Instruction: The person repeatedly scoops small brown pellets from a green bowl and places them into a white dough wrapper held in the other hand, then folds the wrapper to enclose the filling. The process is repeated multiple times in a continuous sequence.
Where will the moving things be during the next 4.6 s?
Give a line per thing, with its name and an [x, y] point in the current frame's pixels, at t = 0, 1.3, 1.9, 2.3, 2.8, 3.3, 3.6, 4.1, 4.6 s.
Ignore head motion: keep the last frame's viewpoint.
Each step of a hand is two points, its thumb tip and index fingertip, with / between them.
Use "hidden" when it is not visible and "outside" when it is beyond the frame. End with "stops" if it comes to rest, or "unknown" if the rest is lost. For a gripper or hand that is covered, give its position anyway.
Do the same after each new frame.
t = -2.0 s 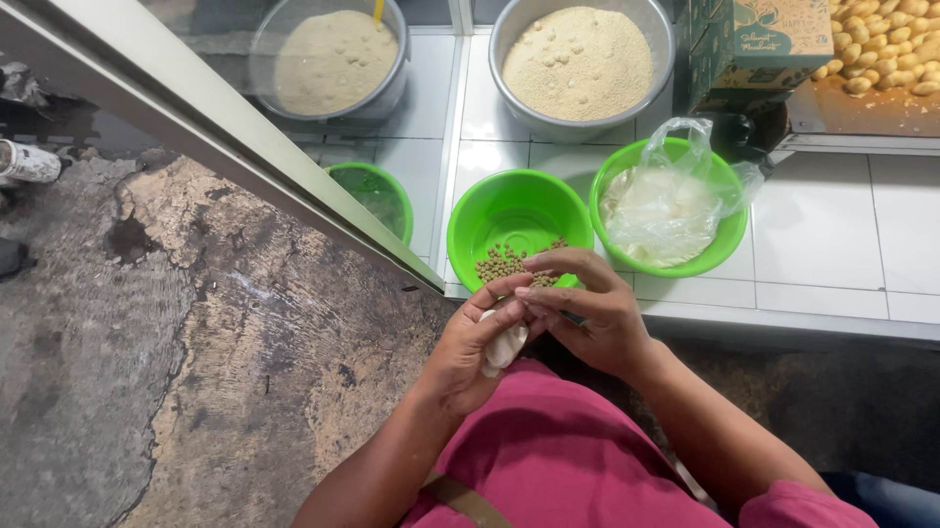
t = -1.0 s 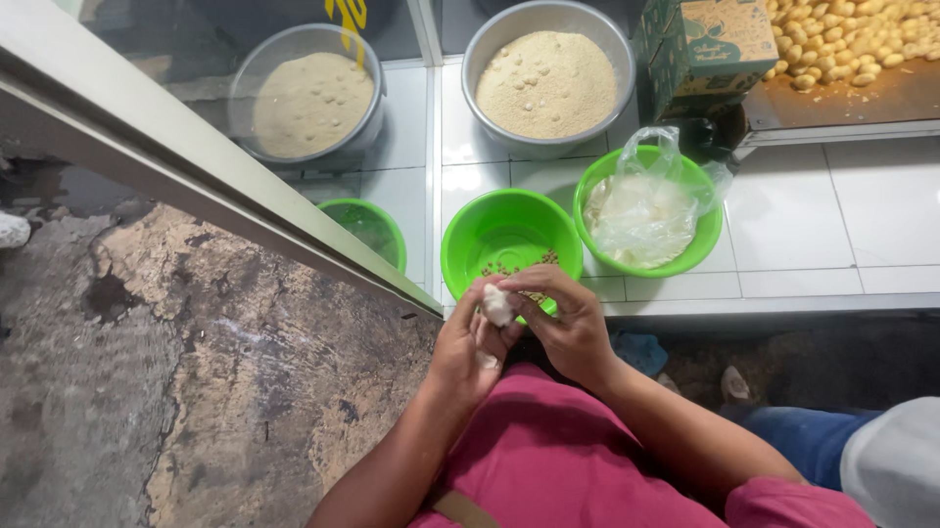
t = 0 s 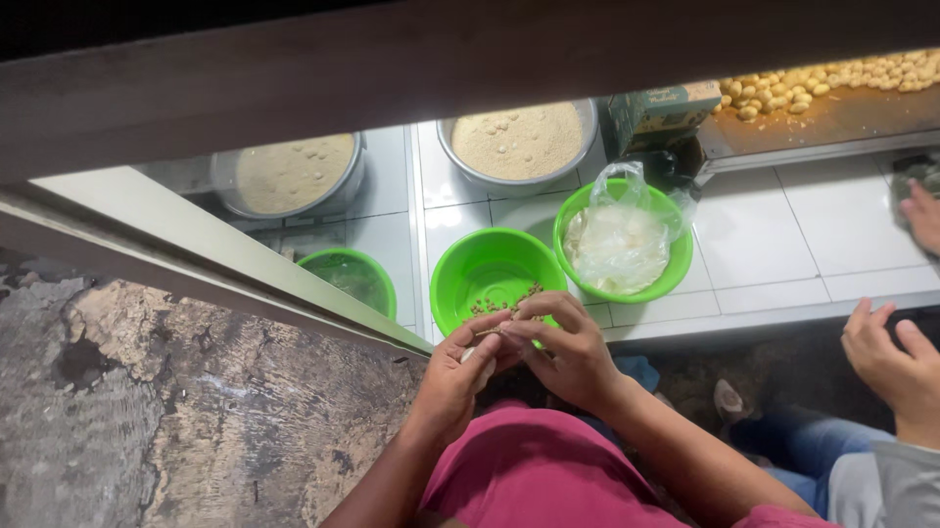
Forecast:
white dough lump: [472, 356] [456, 366] [462, 353] [478, 364] [478, 371] [466, 341] [458, 320] [472, 349] hidden
left hand: [490, 345]/[503, 326] [459, 332]/[467, 321] [470, 330]/[476, 319] [481, 321]/[491, 318] [478, 324]/[496, 307] [494, 330]/[512, 307] [456, 306]/[474, 296] [469, 314]/[488, 309] [478, 324]/[485, 318]
right hand: [517, 340]/[507, 323] [492, 304]/[487, 294] [491, 335]/[483, 322] [495, 338]/[492, 314] [500, 342]/[493, 321] [524, 242]/[526, 212] [482, 329]/[463, 312] [491, 322]/[480, 304] [506, 315]/[495, 295]

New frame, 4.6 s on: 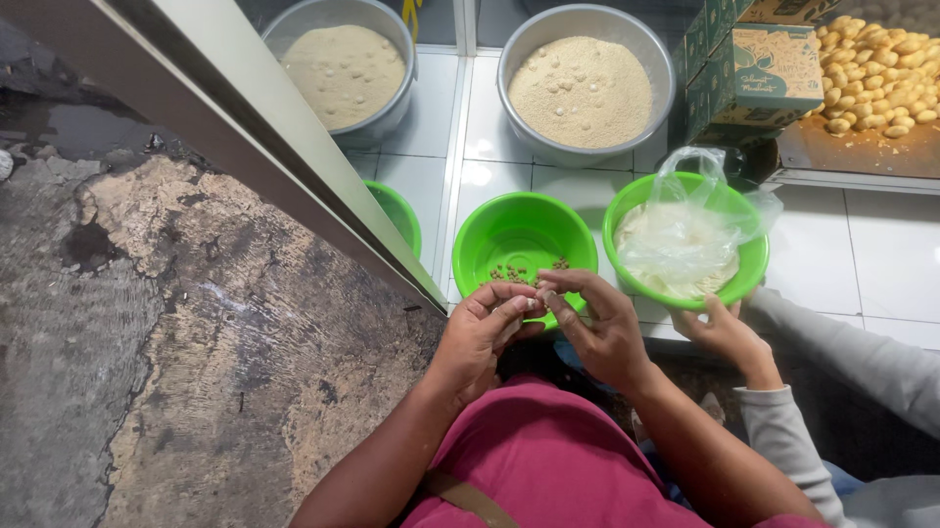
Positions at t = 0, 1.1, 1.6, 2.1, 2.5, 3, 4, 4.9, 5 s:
white dough lump: hidden [466, 315] [496, 330] [509, 341] [510, 347] [513, 344] [501, 317] [498, 322] [486, 315]
left hand: [517, 303]/[525, 298] [497, 305]/[504, 288] [507, 293]/[513, 274] [517, 295]/[529, 291] [521, 302]/[540, 288] [514, 304]/[543, 284] [496, 281]/[527, 286] [518, 305]/[532, 292] [512, 302]/[523, 290]
right hand: [553, 303]/[545, 279] [520, 262]/[519, 252] [520, 305]/[516, 288] [531, 316]/[534, 293] [540, 318]/[539, 291] [553, 319]/[542, 300] [546, 291]/[534, 274] [536, 305]/[533, 291] [539, 289]/[528, 279]

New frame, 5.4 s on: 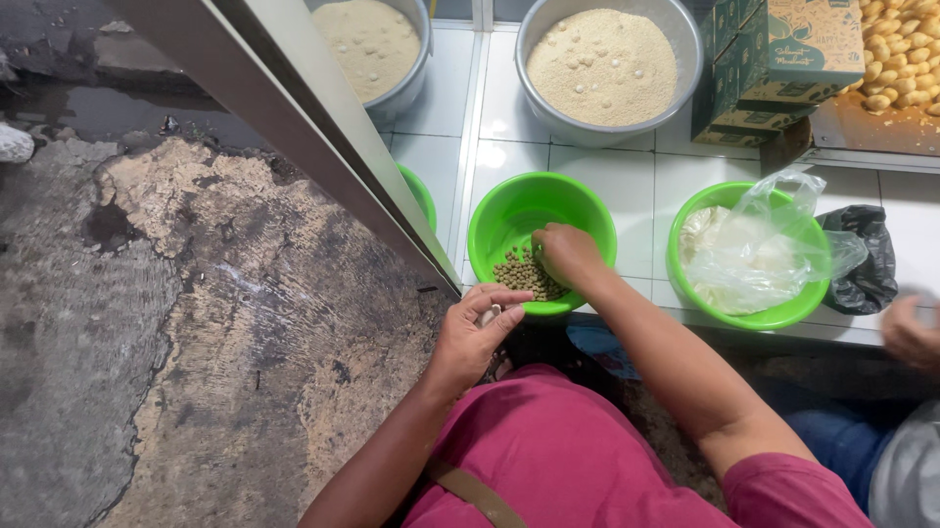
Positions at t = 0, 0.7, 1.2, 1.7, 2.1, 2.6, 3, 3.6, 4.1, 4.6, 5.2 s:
white dough lump: [489, 315] [491, 319] [494, 316] [524, 324] [525, 334] [531, 339] [526, 329] [517, 316] [511, 302] [510, 303] [494, 308]
left hand: [522, 311]/[529, 297] [499, 289]/[510, 278] [504, 290]/[510, 277] [533, 283]/[544, 279] [536, 292]/[555, 280] [539, 299]/[568, 289] [545, 296]/[570, 285] [520, 279]/[543, 277] [529, 286]/[542, 280] [541, 295]/[543, 281] [519, 293]/[531, 282]
right hand: [540, 253]/[538, 247] [534, 257]/[536, 248] [520, 303]/[514, 290] [549, 303]/[553, 281] [555, 307]/[553, 284] [617, 234]/[609, 235] [550, 304]/[524, 297] [556, 288]/[552, 271] [558, 294]/[558, 275] [556, 301]/[556, 289] [562, 272]/[549, 264]

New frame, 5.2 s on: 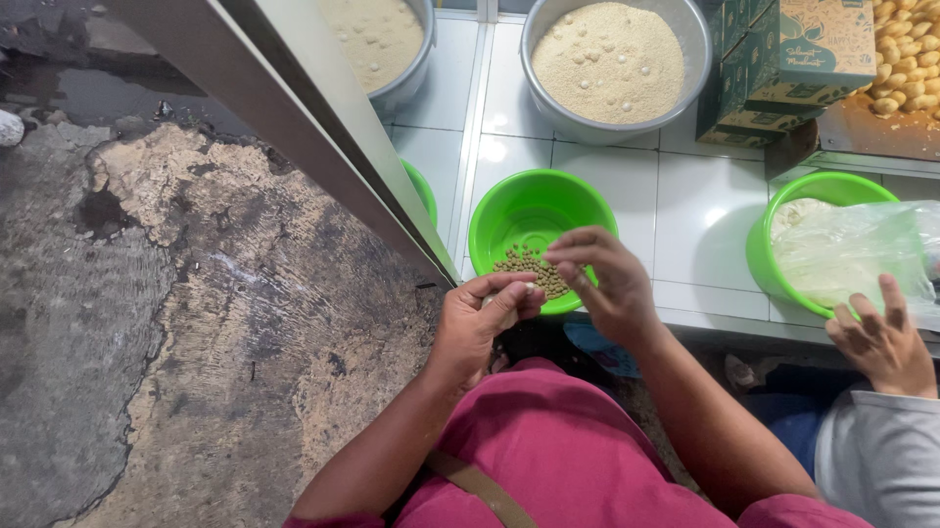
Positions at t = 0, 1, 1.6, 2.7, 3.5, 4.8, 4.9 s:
white dough lump: [492, 304] [479, 320] [508, 328] [520, 326] hidden [516, 310] [509, 291]
left hand: [518, 289]/[529, 278] [491, 293]/[498, 273] [521, 289]/[532, 280] [537, 281]/[553, 273] [524, 260]/[549, 259] [528, 279]/[544, 269] [528, 285]/[544, 267]
right hand: [561, 267]/[549, 259] [512, 262]/[508, 251] [544, 308]/[539, 270] [548, 301]/[550, 269] [539, 283]/[520, 268] [564, 278]/[556, 258] [557, 284]/[549, 265]

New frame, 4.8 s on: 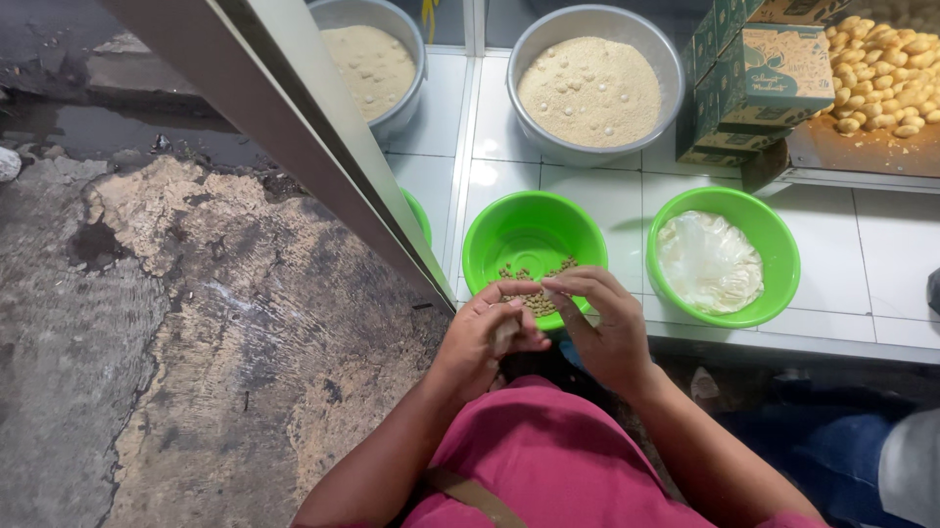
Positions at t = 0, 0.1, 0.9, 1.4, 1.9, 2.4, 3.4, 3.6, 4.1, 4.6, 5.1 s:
white dough lump: [507, 331] [499, 314] [460, 331] [478, 330] [504, 349] [509, 352] [494, 310] [497, 330] [496, 315] [494, 341] [495, 333]
left hand: [517, 301]/[533, 291] [518, 307]/[532, 289] [493, 319]/[500, 304] [497, 306]/[502, 289] [515, 302]/[527, 302] [523, 308]/[539, 294] [513, 301]/[515, 277] [500, 290]/[512, 282] [516, 299]/[524, 290] [509, 301]/[525, 300] [498, 299]/[519, 290]
right hand: [552, 299]/[543, 280] [545, 305]/[536, 287] [516, 281]/[514, 274] [512, 316]/[506, 299] [531, 323]/[534, 299] [540, 327]/[536, 306] [519, 317]/[513, 301] [524, 310]/[521, 295] [532, 320]/[525, 301] [550, 304]/[538, 283] [529, 310]/[530, 299]

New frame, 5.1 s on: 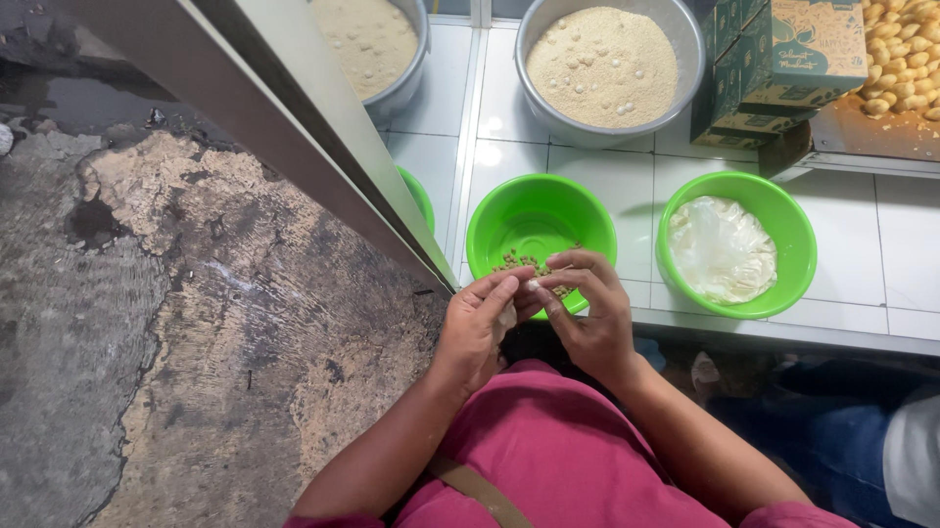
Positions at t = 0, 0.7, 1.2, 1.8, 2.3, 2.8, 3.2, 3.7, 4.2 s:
white dough lump: [505, 314] [511, 317] [496, 311] [474, 311] [473, 307] [506, 330] [512, 332] [514, 335] [523, 329]
left hand: [510, 279]/[531, 271] [511, 282]/[537, 267] [498, 273]/[511, 260] [506, 300]/[511, 284] [492, 287]/[501, 269] [517, 288]/[526, 278] [524, 286]/[539, 280] [528, 288]/[544, 270] [532, 291]/[551, 262]
right hand: [542, 292]/[544, 281] [536, 289]/[540, 277] [540, 313]/[524, 307] [528, 261]/[528, 253] [517, 266]/[512, 247] [537, 299]/[539, 282] [538, 300]/[543, 274] [551, 309]/[541, 282] [586, 242]/[576, 220]

